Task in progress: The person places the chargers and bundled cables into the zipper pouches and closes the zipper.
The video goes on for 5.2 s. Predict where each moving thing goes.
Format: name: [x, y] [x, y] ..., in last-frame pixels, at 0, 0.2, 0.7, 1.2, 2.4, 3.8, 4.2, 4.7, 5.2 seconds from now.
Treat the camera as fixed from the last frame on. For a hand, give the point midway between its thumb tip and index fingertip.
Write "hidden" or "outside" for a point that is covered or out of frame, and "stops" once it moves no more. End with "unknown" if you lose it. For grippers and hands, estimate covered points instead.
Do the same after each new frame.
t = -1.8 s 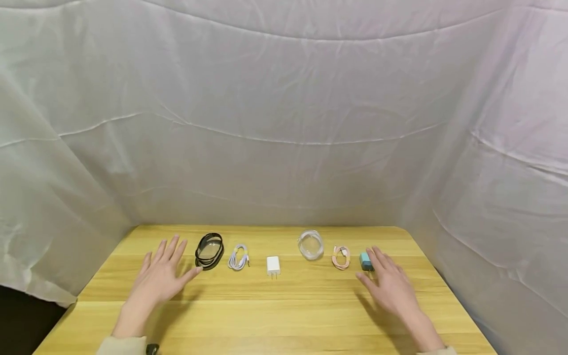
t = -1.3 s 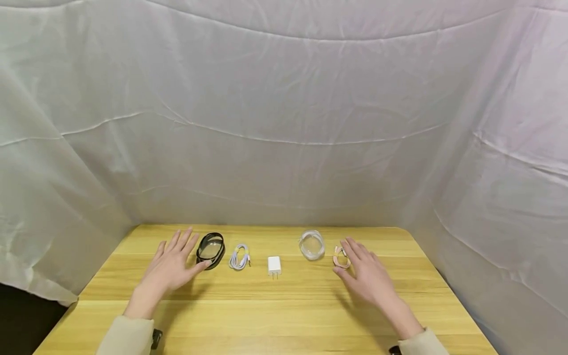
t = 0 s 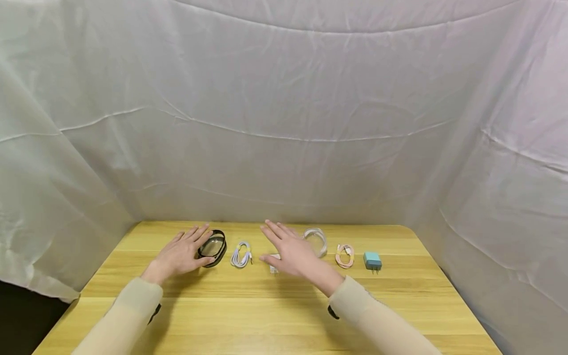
black-rimmed clear zipper pouch: [212, 248] [212, 248] [212, 248] [212, 248] [213, 264] [236, 288] [242, 293] stops
left hand: [215, 244] [215, 246] [214, 250] [213, 253] [216, 266] [238, 292] [244, 297] stops
right hand: [263, 241] [253, 242] [235, 245] [231, 249] [227, 263] [253, 292] [256, 296] [255, 297] unknown

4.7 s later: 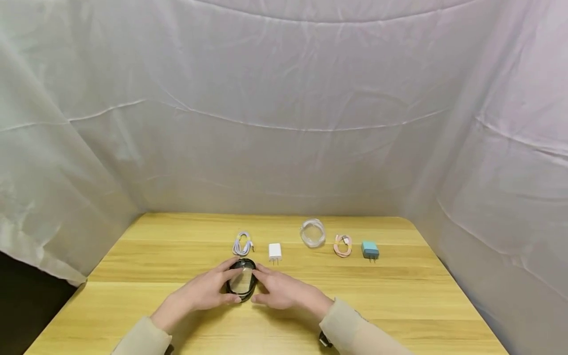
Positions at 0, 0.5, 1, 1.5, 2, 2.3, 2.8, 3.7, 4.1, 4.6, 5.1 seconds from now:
left hand: [244, 282] [245, 285] [247, 280] [246, 274] [245, 272] [245, 273] [243, 274] [243, 270] stops

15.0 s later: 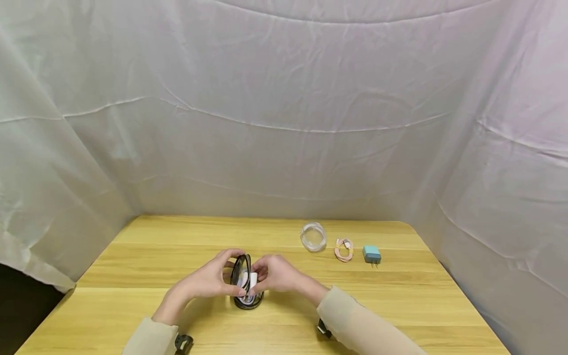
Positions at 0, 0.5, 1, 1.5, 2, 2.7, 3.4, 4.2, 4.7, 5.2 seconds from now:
left hand: [247, 271] [250, 272] [256, 279] [257, 283] [257, 283] [253, 286] [247, 285] [253, 289] stops
right hand: [252, 285] [261, 279] [270, 267] [264, 265] [260, 270] [268, 275] [264, 266] [270, 279] [272, 270] [268, 272]

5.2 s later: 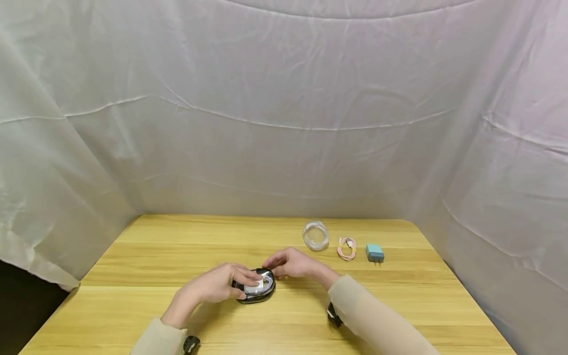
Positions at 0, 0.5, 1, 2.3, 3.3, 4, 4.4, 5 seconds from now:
right hand: [270, 271] [268, 272] [270, 274] [274, 274] [275, 277] [278, 278] [279, 280] [280, 283]

